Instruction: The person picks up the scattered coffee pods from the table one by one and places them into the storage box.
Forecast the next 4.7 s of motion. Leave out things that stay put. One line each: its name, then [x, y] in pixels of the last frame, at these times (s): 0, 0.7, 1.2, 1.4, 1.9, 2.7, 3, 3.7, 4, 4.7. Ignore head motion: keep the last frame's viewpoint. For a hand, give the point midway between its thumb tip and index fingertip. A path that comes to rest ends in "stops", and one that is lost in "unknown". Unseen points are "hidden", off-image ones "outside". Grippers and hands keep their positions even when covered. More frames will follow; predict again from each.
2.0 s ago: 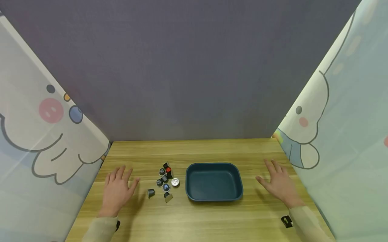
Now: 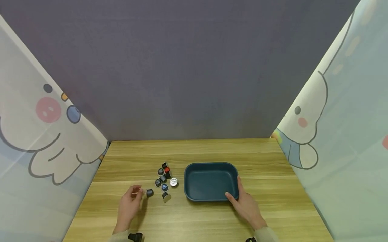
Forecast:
dark gray coffee pod: [150, 193] [150, 193] [150, 193] [150, 192] [150, 193] [150, 192] [151, 189] [153, 183] [156, 181] [167, 178]
left hand: [137, 191] [139, 190] [143, 193] [144, 194] [146, 196] [146, 196] [146, 194] [149, 188] [152, 185] [164, 181]

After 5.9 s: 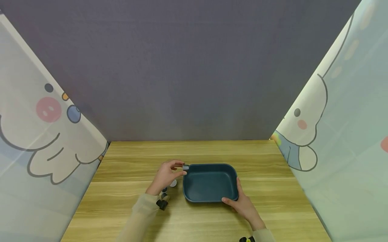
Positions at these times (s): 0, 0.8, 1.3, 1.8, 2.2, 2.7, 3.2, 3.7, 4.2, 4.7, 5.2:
dark gray coffee pod: [186, 167] [200, 166] [207, 163] [216, 165] [218, 167] [221, 169] [224, 174] [224, 177] [224, 178] [229, 186] [229, 186]
left hand: [185, 170] [199, 169] [207, 166] [216, 168] [219, 170] [222, 172] [225, 177] [226, 182] [226, 182] [228, 180] [229, 176]

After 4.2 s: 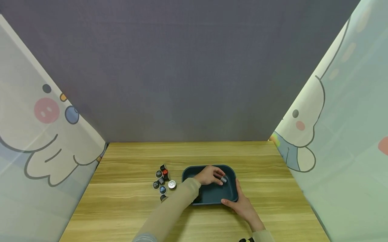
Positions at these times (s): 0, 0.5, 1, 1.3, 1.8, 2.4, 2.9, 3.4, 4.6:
dark gray coffee pod: [224, 179] [229, 187] stops
left hand: [225, 183] [227, 181] [228, 177] [227, 174] [222, 170] [211, 170] [197, 172] [175, 178] [162, 192]

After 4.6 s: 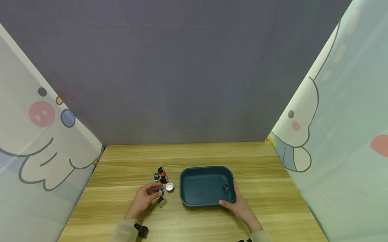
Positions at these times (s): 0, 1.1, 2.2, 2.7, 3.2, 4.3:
blue-topped coffee pod: [161, 192] [160, 193] [158, 189] [159, 183] [165, 177] [180, 167]
left hand: [159, 194] [159, 197] [154, 190] [156, 184] [162, 178] [179, 168]

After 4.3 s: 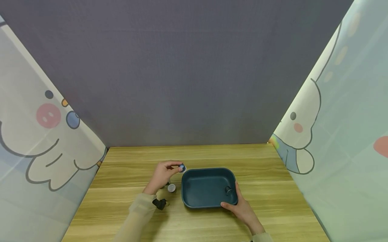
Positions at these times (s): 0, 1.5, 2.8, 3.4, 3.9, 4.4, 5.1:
blue-topped coffee pod: [182, 168] [207, 168] [218, 177] [220, 180] [219, 183] stops
left hand: [181, 169] [209, 168] [220, 178] [223, 182] stops

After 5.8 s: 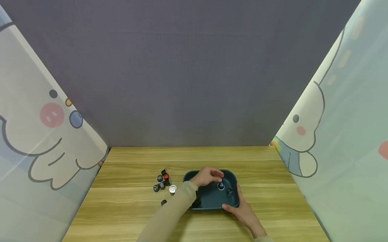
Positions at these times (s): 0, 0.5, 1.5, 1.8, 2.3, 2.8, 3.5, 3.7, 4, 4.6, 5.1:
left hand: [224, 181] [223, 178] [209, 172] [199, 169] [178, 173] [165, 189] [163, 206] stops

